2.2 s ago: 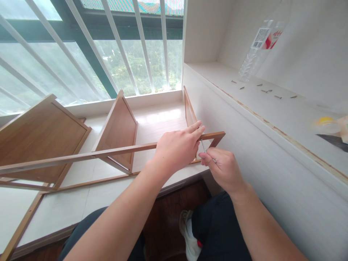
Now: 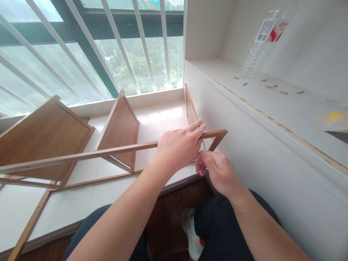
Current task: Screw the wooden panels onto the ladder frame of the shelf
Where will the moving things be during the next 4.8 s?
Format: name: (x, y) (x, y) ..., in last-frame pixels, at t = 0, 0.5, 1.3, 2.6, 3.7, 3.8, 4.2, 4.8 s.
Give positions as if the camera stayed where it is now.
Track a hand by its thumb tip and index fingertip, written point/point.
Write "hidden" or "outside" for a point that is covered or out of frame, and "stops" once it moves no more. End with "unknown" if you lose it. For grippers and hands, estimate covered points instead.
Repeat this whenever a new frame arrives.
right hand: (202, 153)/(199, 171) (202, 151)/(195, 170) (198, 155)/(199, 174) (214, 150)/(229, 166) (213, 149)/(230, 165) (214, 149)/(230, 165) (208, 150)/(219, 170) (207, 149)/(215, 169)

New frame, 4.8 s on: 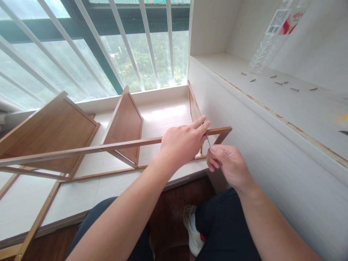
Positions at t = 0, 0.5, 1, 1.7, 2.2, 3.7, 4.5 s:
right hand: (210, 146)/(218, 167) (211, 147)/(213, 164) (209, 148)/(211, 161) (203, 147)/(208, 161) (209, 145)/(221, 163) (210, 145)/(215, 162) (211, 143)/(217, 162)

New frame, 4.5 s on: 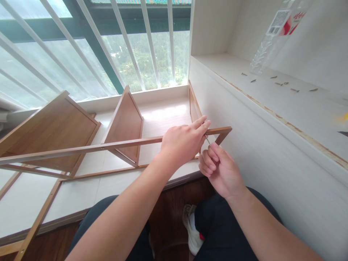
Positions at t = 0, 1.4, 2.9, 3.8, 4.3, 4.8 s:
small silver hex key: (209, 142) (209, 141) (206, 142) (209, 141) (215, 149) (208, 145)
right hand: (211, 142)/(217, 162) (211, 143)/(218, 164) (207, 144)/(208, 161) (212, 146)/(215, 161) (211, 149)/(215, 162) (209, 151)/(210, 160)

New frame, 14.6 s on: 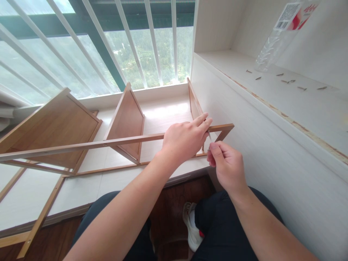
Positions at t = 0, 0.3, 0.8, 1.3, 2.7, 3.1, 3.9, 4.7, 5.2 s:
small silver hex key: (210, 138) (210, 140) (211, 140) (210, 140) (210, 141) (208, 142) (213, 145) stops
right hand: (212, 144)/(211, 161) (212, 144)/(211, 161) (212, 144)/(209, 159) (211, 143)/(207, 155) (212, 142)/(206, 148) (210, 145)/(207, 154) (213, 145)/(216, 151) stops

